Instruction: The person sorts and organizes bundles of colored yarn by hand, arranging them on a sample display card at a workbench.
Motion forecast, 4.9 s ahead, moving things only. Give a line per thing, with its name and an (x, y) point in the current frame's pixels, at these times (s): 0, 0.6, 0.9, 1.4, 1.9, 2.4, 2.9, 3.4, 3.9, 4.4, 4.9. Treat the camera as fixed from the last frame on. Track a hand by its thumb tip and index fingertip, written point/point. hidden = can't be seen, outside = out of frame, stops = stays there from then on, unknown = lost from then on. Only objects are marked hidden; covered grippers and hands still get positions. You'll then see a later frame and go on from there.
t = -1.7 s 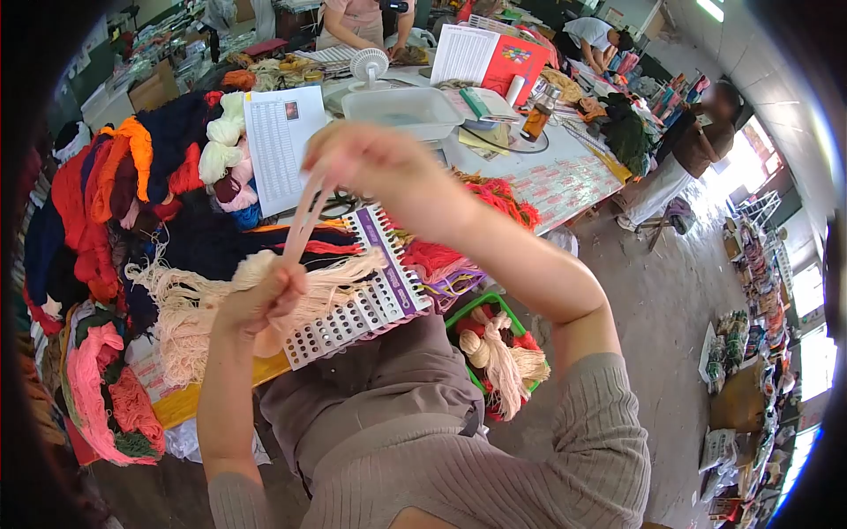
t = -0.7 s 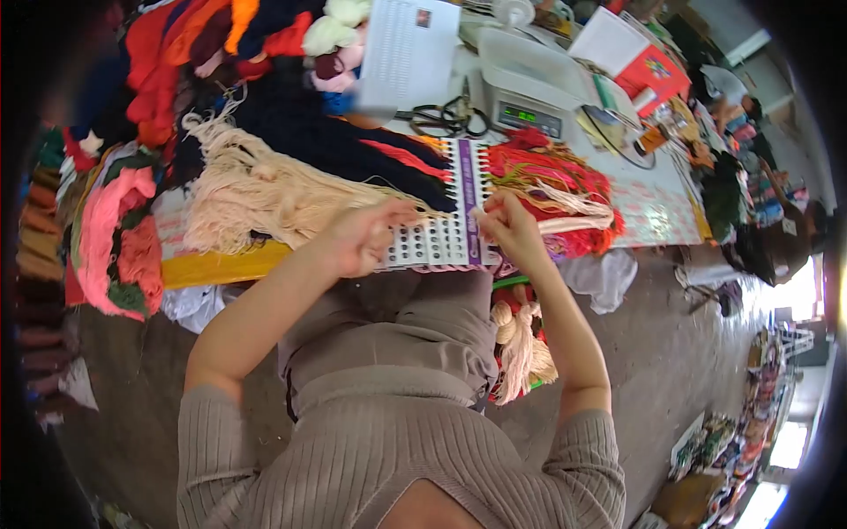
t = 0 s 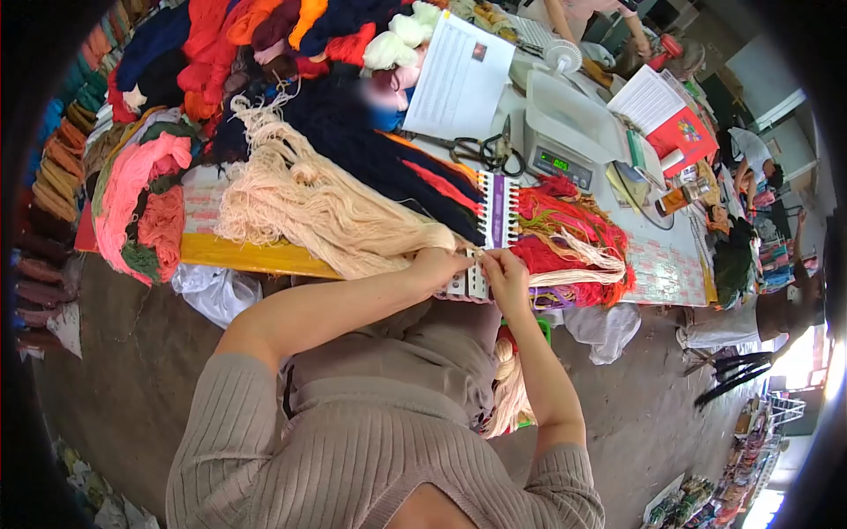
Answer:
large peach yarn skein: (377, 245) (379, 233) (377, 221) (369, 218) (360, 199) (382, 222) (324, 224) (347, 224) (374, 235) (269, 148) (304, 186)
thin bunch of peach yarn strands: (576, 275) (580, 279) (586, 279) (570, 281) (557, 281) (556, 280) (448, 249) (444, 244) (412, 210) (381, 178) (417, 220)
left hand: (476, 259)/(471, 253) (472, 270)/(466, 272) (468, 254)/(467, 263) (441, 239)/(439, 254) (438, 201)/(449, 205) (471, 241)/(468, 249) (401, 211)/(393, 200) (414, 222)/(408, 209) (451, 262)/(443, 258) (284, 104)/(279, 96) (380, 182)/(379, 170)
right hand: (485, 258)/(485, 259) (485, 258)/(486, 259) (481, 260)/(483, 257) (475, 260)/(483, 251) (475, 259)/(483, 252) (469, 259)/(474, 249) (488, 259)/(492, 255) (463, 266)/(478, 250) (469, 262)/(479, 249) (463, 265)/(477, 253) (463, 255)/(471, 256)

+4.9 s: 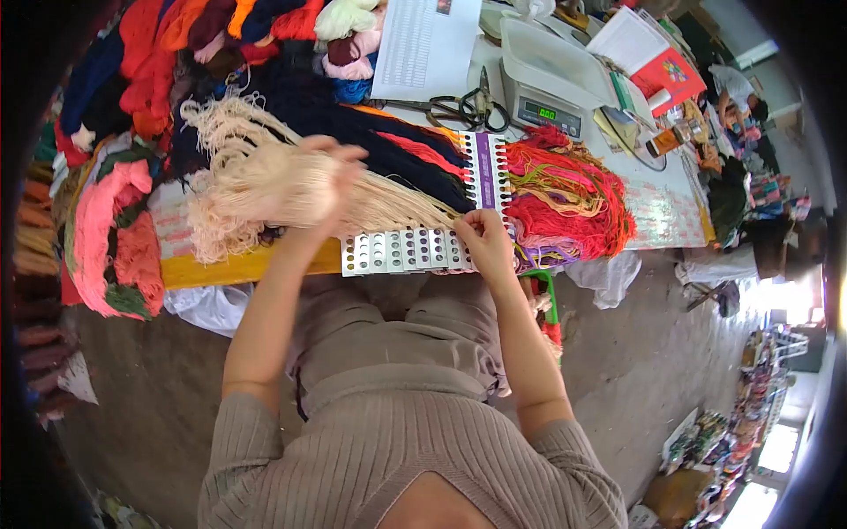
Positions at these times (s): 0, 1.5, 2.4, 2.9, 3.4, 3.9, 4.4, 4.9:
large peach yarn skein: (271, 188) (328, 209) (330, 207) (328, 211) (285, 182) (295, 191) (320, 204) (339, 201)
left hand: (355, 165)/(352, 152) (401, 195)/(394, 177) (401, 196)/(399, 190) (396, 191)/(391, 184) (343, 160)/(342, 148) (361, 163)/(359, 156) (377, 185)/(371, 168) (401, 200)/(398, 203)
right hand: (458, 226)/(466, 225) (451, 237)/(460, 233) (454, 238)/(462, 236) stops

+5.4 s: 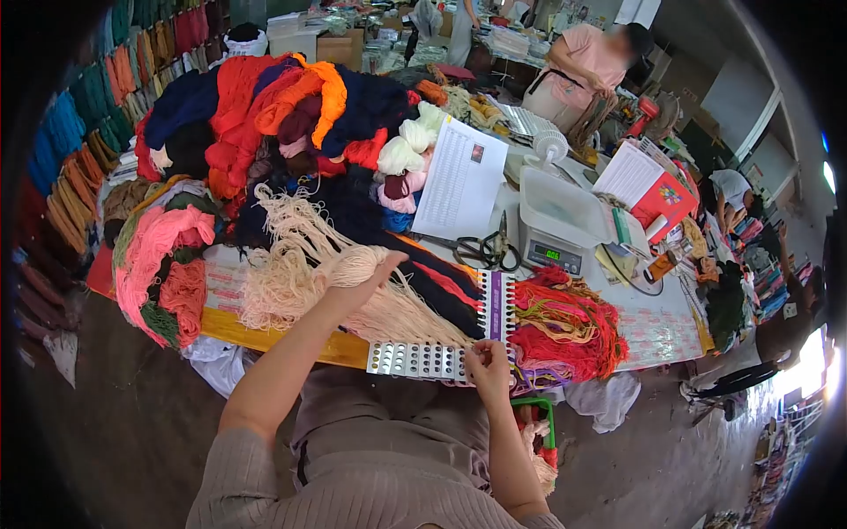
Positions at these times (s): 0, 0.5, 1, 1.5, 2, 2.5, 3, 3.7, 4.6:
large peach yarn skein: (331, 271) (382, 316) (386, 322) (250, 263) (250, 252) (318, 305) (330, 296) (403, 331) (412, 320)
thin bunch of peach yarn strands: hidden hidden (423, 339) (488, 307) (514, 306) (486, 234) (589, 334) (570, 362) (565, 363)
left hand: (396, 260)/(404, 256) (462, 339)/(478, 355) (422, 282)/(459, 306) (204, 166)/(222, 168) (284, 204)/(310, 153) (343, 268)/(351, 278) (348, 259)/(367, 257) (485, 350)/(488, 352) (465, 313)/(466, 325)
right hand: (469, 355)/(479, 348) (444, 339)/(429, 338) (433, 340)/(421, 351) (613, 294)/(603, 304) (509, 240)/(516, 238) (697, 209)/(683, 191) (679, 283)/(676, 278) (496, 351)/(496, 349) (487, 350)/(494, 342)

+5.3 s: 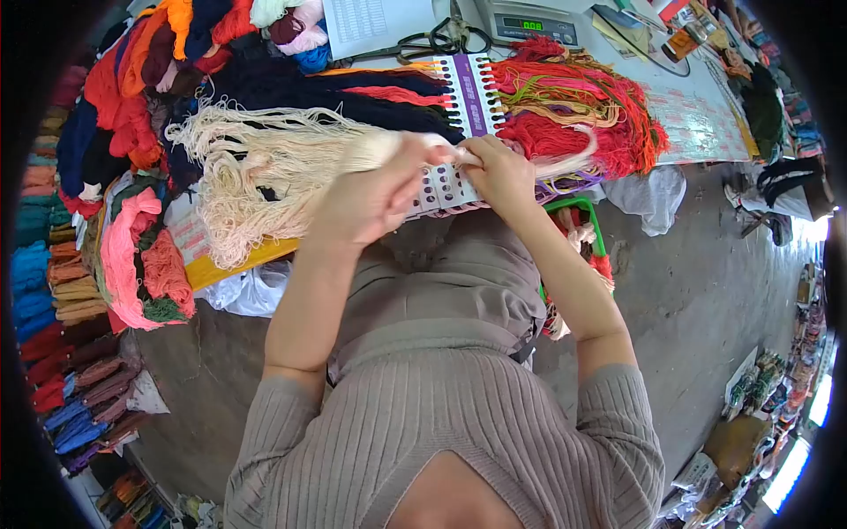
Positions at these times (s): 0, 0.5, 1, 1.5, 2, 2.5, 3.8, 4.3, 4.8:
large peach yarn skein: (337, 165) (364, 176) (354, 168) (364, 173) (192, 156) (201, 254) (357, 312) (516, 252) (667, 362)
thin bunch of peach yarn strands: (562, 165) (477, 151) (445, 154) (367, 132) (293, 118) hidden hidden hidden hidden
left hand: (414, 136)/(431, 155) (442, 156)/(432, 120) (416, 155)/(423, 142) (445, 159)/(437, 154) (177, 96)/(176, 107) (251, 257)/(239, 159) (337, 395)/(375, 375) (501, 315)/(535, 272) (481, 140)/(512, 131)
right hand: (467, 162)/(466, 151) (497, 151)/(499, 145) (464, 168)/(477, 149) (467, 164)/(480, 151) (461, 172)/(472, 155) (283, 285)/(282, 291) (394, 327)/(387, 301) (634, 330)/(577, 213) (745, 409)/(737, 335)

